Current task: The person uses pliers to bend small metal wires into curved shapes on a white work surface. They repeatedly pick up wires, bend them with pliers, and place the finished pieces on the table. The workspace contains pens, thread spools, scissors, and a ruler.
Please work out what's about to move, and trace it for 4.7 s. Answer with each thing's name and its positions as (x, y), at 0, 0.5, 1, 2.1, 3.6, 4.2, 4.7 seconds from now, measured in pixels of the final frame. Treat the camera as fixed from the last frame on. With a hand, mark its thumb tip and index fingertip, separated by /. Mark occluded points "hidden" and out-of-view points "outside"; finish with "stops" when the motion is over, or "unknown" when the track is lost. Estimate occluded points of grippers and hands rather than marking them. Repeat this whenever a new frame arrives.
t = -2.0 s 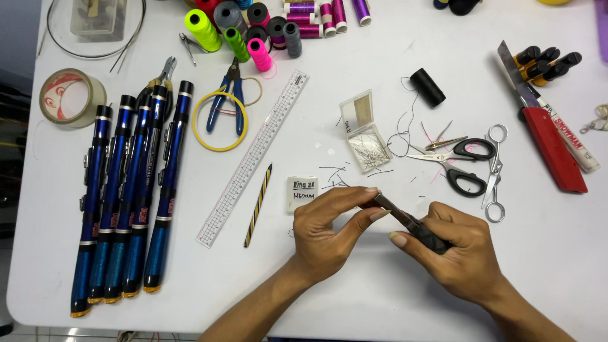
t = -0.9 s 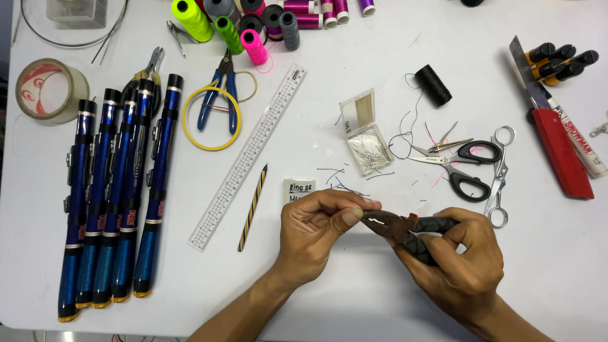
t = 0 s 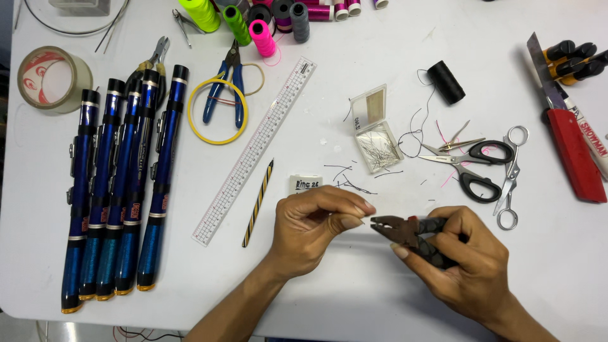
black-handled combination pliers: (416, 237) (452, 207) (438, 208) (420, 208) (437, 214) stops
yellow and black striped stick tool: (258, 203) (258, 203) (258, 203) (266, 183) (320, 185) (321, 187) (326, 187)
left hand: (360, 219)/(360, 213) (359, 203)/(363, 211) (348, 190)/(352, 189) (260, 189)/(263, 163) (326, 182)/(330, 165) (328, 183)/(332, 167) (338, 182)/(336, 170)
right hand: (400, 245)/(431, 256) (432, 213)/(461, 230) (423, 218)/(452, 228) (413, 185)/(416, 177) (391, 150)/(385, 144) (394, 149)/(385, 133) (394, 145)/(386, 137)

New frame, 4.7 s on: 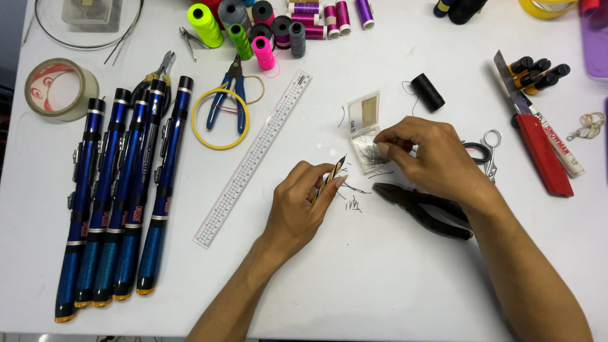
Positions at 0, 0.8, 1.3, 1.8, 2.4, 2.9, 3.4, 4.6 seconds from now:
yellow and black striped stick tool: (324, 183) (354, 210) hidden hidden (341, 234) hidden hidden (345, 236)
small metal wire: (375, 143) (379, 183) (381, 192) (379, 192) (390, 194) (380, 207) stops
left hand: (334, 179)/(332, 168) (366, 202)/(370, 186) (369, 205)/(380, 188) (368, 206)/(380, 189) (357, 208)/(371, 192) (366, 219)/(380, 211) (364, 214)/(377, 201) (369, 219)/(376, 202)
right hand: (383, 145)/(376, 138) (392, 190)/(390, 176) (388, 198)/(400, 190) (390, 197)/(399, 186) (403, 195)/(397, 188) (383, 218)/(377, 201) (387, 211)/(380, 203) (388, 207)/(391, 200)

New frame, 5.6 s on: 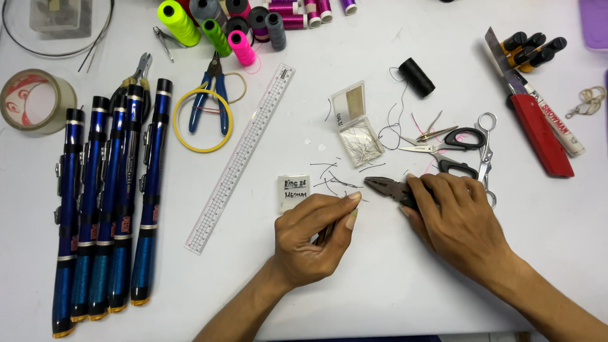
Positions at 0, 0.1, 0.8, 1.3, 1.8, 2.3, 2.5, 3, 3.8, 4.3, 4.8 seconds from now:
black-handled combination pliers: (410, 195) (410, 199) (429, 239) (425, 242) (429, 247) (434, 243) (430, 245) (420, 263) (422, 256) (421, 250) (413, 256)
yellow and black striped stick tool: (323, 235) (326, 242) hidden hidden hidden hidden (318, 211) (331, 204) (318, 212) hidden hidden
small metal wire: (364, 199) (368, 206) (376, 226) (375, 229) (377, 230) (373, 229) (367, 232) (371, 239) (370, 237) (365, 235) (365, 231)
left hand: (350, 215)/(355, 196) (352, 218)/(357, 202) (359, 232)/(366, 223) (360, 235)/(366, 226) (350, 236)/(368, 227) (351, 228)/(364, 226) (346, 231)/(358, 230) (354, 237)/(364, 238) (348, 233)/(364, 237) (344, 229)/(358, 234) (344, 228)/(358, 230)
right hand: (403, 208)/(413, 176) (409, 210)/(416, 179) (418, 257)/(448, 255) (410, 260)/(445, 261) (428, 247)/(463, 262) (435, 229)/(469, 260) (425, 228)/(460, 258) (404, 280)/(444, 284) (404, 255)/(443, 268) (406, 247)/(441, 257) (396, 268)/(428, 275)

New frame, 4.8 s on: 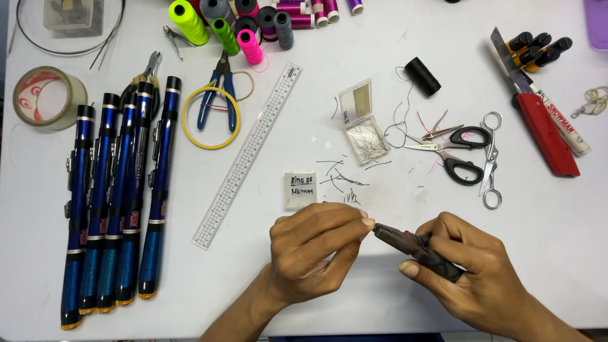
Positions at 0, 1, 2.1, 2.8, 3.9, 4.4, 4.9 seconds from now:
black-handled combination pliers: (421, 252) (420, 250) (418, 246) (432, 252) (420, 229) (393, 243) (387, 262)
yellow and black striped stick tool: hidden (331, 202) (312, 201) hidden hidden (267, 193) (267, 193)
small closed plastic box with handwritten label: (301, 190) (301, 190) (301, 190) (301, 190) (305, 189) (320, 221) (323, 251)
small metal wire: (373, 226) (380, 229) (382, 223) (410, 234) (381, 208) (346, 231) (336, 252)
left hand: (354, 222)/(368, 224) (359, 223)/(374, 224) (350, 222)/(377, 216) (332, 213)/(365, 208) (327, 188)/(297, 175) (325, 206)/(333, 198) (334, 224)/(343, 233)
right hand: (404, 264)/(435, 271) (427, 257)/(408, 243) (423, 250)/(408, 249) (443, 260)/(420, 265) (422, 233)/(414, 229) (388, 247)/(399, 254) (383, 266)/(392, 270)

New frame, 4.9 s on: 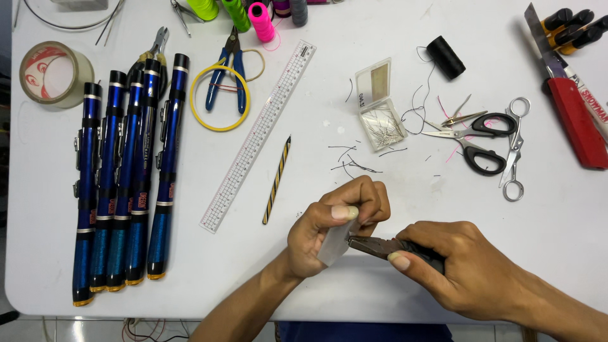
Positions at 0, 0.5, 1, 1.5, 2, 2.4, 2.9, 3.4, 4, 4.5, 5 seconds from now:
black-handled combination pliers: (401, 252) (413, 238) (415, 233) (421, 235) (421, 196) (417, 200) (419, 203) (421, 204) (423, 208) (423, 213) (419, 215)
small closed plastic box with handwritten label: (337, 239) (338, 227) (338, 217) (338, 209) (325, 188) (310, 182) stops
small metal wire: (348, 240) (355, 230) (361, 220) (370, 221) (370, 168) (369, 170) (375, 179) (375, 182) (377, 188) (375, 193) (370, 197)
left hand: (350, 211)/(358, 221) (369, 210)/(364, 211) (352, 186)/(345, 196) (342, 176)/(338, 187) (340, 180)/(321, 168) (360, 179)/(352, 160) (366, 183)/(360, 171) (367, 184)/(365, 175) (369, 192)/(366, 181) (365, 198)/(365, 184) (361, 200)/(362, 187)
right hand: (396, 256)/(405, 261) (392, 246)/(402, 247) (407, 241)/(410, 227) (419, 244)/(415, 229) (406, 209)/(455, 216) (402, 210)/(450, 224) (405, 215)/(450, 226) (408, 218)/(447, 226) (409, 224)/(450, 232) (410, 228)/(446, 235) (407, 230)/(441, 236)

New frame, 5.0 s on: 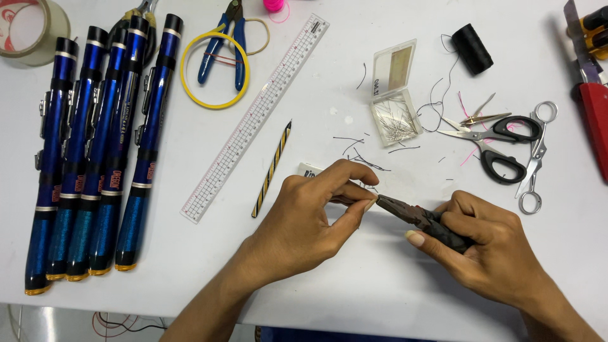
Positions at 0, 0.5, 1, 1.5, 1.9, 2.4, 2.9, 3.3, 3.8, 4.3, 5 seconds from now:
small metal wire: (376, 198) (379, 199) (375, 200) (375, 201) (381, 204) stops
left hand: (370, 200)/(372, 186) (369, 203)/(375, 184) (366, 204)/(372, 185) (366, 206)/(373, 188) (370, 211)/(376, 190) (374, 215)/(381, 193) (375, 215)/(380, 191) (372, 205)/(378, 186) (374, 200)/(379, 190) (372, 203)/(378, 191) (369, 205)/(378, 191)
right hand: (413, 238)/(450, 247) (415, 240)/(451, 249) (412, 241)/(448, 250) (411, 242)/(457, 252) (427, 234)/(429, 213) (434, 231)/(428, 221) (434, 230)/(426, 221) (428, 231)/(430, 212) (417, 238)/(462, 248) (416, 239)/(463, 253) (417, 240)/(465, 256)

